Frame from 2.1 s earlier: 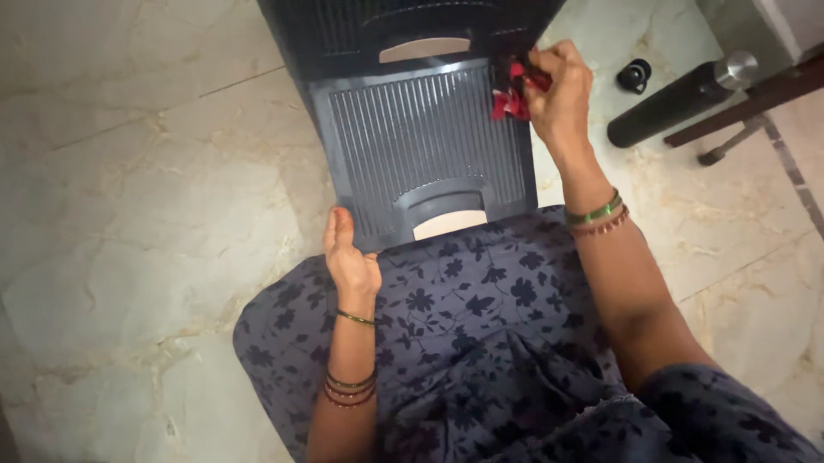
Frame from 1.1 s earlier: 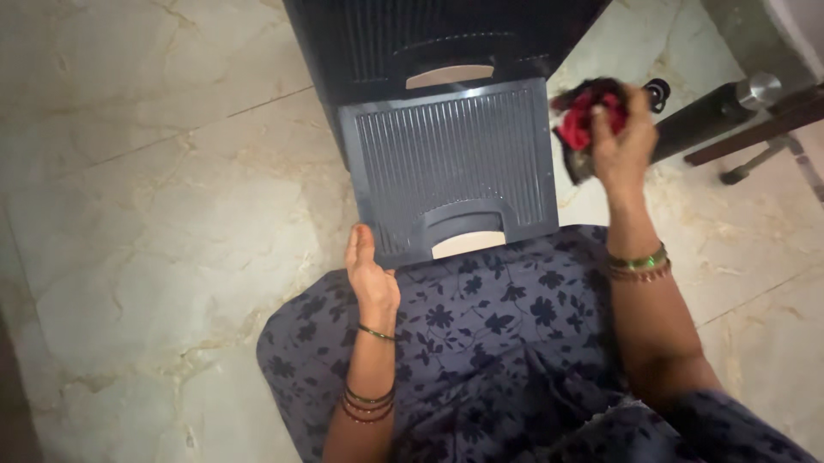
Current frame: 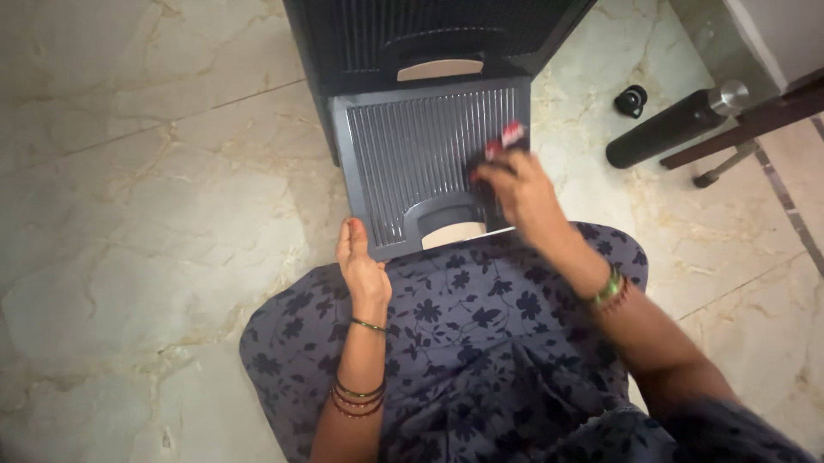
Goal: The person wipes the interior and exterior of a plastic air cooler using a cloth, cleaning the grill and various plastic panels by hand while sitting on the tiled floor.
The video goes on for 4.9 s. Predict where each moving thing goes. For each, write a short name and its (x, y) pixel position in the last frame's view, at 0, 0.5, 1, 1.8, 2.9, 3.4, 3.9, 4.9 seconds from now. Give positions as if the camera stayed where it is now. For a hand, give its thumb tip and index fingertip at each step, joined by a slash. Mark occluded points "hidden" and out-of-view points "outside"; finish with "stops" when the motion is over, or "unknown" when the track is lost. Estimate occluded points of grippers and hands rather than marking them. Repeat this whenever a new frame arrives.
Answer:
red and black cloth: (497, 154) (482, 99) (494, 211) (512, 140) (422, 227) (415, 197) (350, 127) (368, 197)
right hand: (496, 184)/(480, 170) (497, 115)/(479, 92) (513, 234)/(489, 216) (534, 166)/(509, 142) (432, 239)/(419, 214) (430, 204)/(409, 190) (377, 138)/(349, 116) (397, 202)/(366, 186)

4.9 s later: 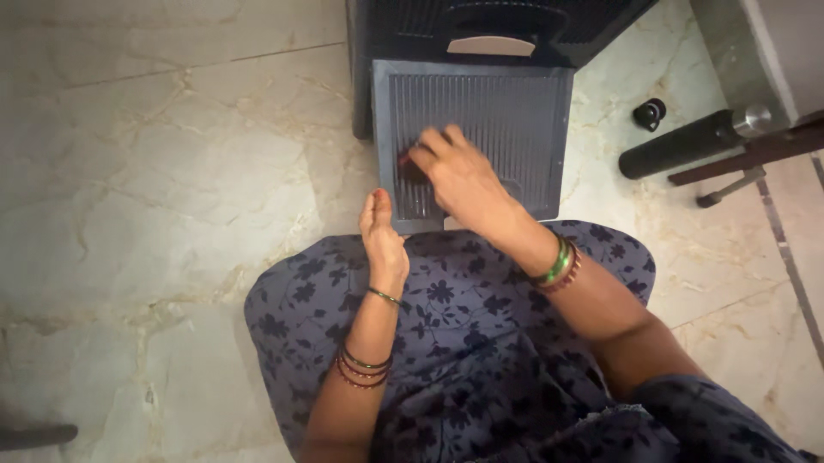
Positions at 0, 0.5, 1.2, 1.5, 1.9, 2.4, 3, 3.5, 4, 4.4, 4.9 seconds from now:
red and black cloth: (412, 165) (417, 87) (414, 101) (409, 109) (392, 145) (397, 83) (554, 81) (495, 92) (419, 161) (411, 207) (394, 166)
left hand: (379, 193)/(392, 187) (378, 193)/(394, 187) (377, 192)/(392, 186) (372, 196)/(378, 190) (344, 199)/(363, 184) (378, 196)/(383, 186) (380, 194)/(387, 182) (379, 195)/(387, 182) (350, 200)/(386, 183) (342, 198)/(390, 177) (339, 203)/(383, 174)
right hand: (440, 174)/(412, 153) (425, 103)/(408, 83) (438, 111)/(412, 97) (423, 153)/(392, 118) (415, 190)/(377, 164) (416, 103)/(403, 60) (563, 99)/(561, 64) (480, 128)/(476, 80) (433, 208)/(396, 177) (431, 254)/(398, 231) (408, 207)/(382, 178)

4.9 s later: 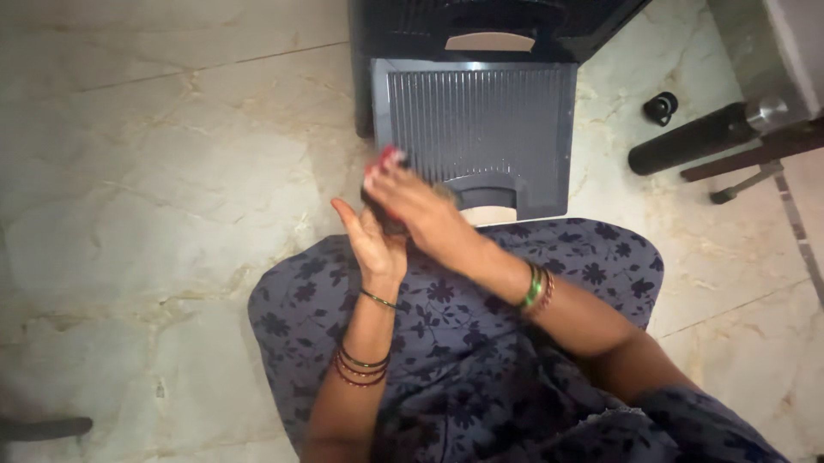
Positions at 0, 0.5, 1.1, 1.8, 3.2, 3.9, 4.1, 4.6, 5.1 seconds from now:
red and black cloth: (385, 170) (441, 120) (424, 147) (428, 176) (482, 169) (520, 164) (540, 108) (536, 203) (543, 150)
left hand: (333, 206)/(379, 176) (340, 202)/(392, 180) (342, 198)/(390, 181) (351, 200)/(392, 183) (377, 199)/(391, 185) (382, 202)/(391, 189) (381, 201)/(394, 192) (380, 201)/(383, 185) (375, 201)/(380, 187)
right hand: (400, 210)/(372, 182) (462, 137)/(432, 109) (450, 180)/(415, 153) (453, 202)/(421, 178) (497, 190)/(478, 164) (524, 187)/(511, 157) (554, 118)/(544, 90) (541, 216)/(531, 192) (552, 162)/(547, 140)

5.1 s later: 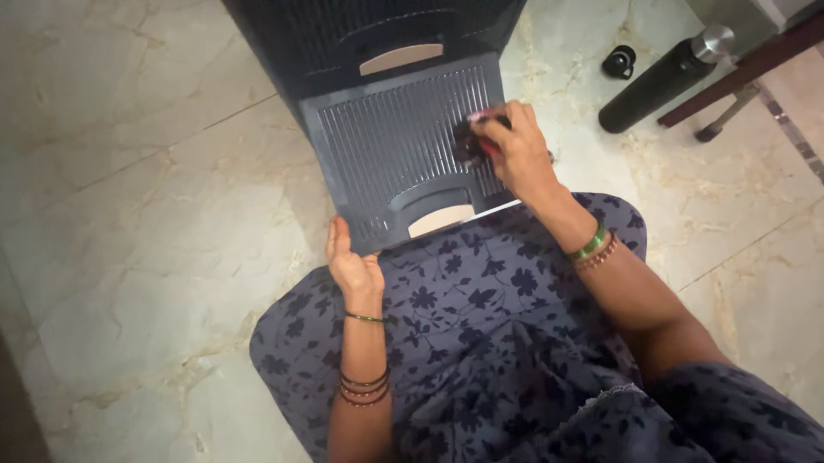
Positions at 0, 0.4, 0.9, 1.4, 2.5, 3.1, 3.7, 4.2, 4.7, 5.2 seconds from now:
red and black cloth: (476, 136) (510, 198) (505, 163) (489, 163) (412, 213) (575, 171) (559, 179) (551, 183) (547, 189) (543, 191)
grey ribbed plastic panel with beige handle: (412, 152) (411, 148) (413, 147) (410, 149) (414, 148) (422, 152) (413, 145) (392, 105) stops
left hand: (337, 221)/(342, 206) (334, 220)/(341, 204) (337, 218)/(349, 202) (336, 220)/(347, 205) (337, 220)/(342, 208) (335, 221)/(341, 202) (360, 216)/(334, 193) (322, 129)/(315, 127) (357, 173)/(356, 166) (344, 141)/(347, 155)
right hand: (490, 145)/(476, 126) (517, 214)/(497, 200) (511, 186)/(494, 168) (493, 180)/(487, 144) (413, 215)/(411, 195) (575, 170)/(590, 157) (560, 176)/(573, 162) (551, 181)/(565, 165) (548, 183)/(560, 168) (544, 185)/(556, 169)

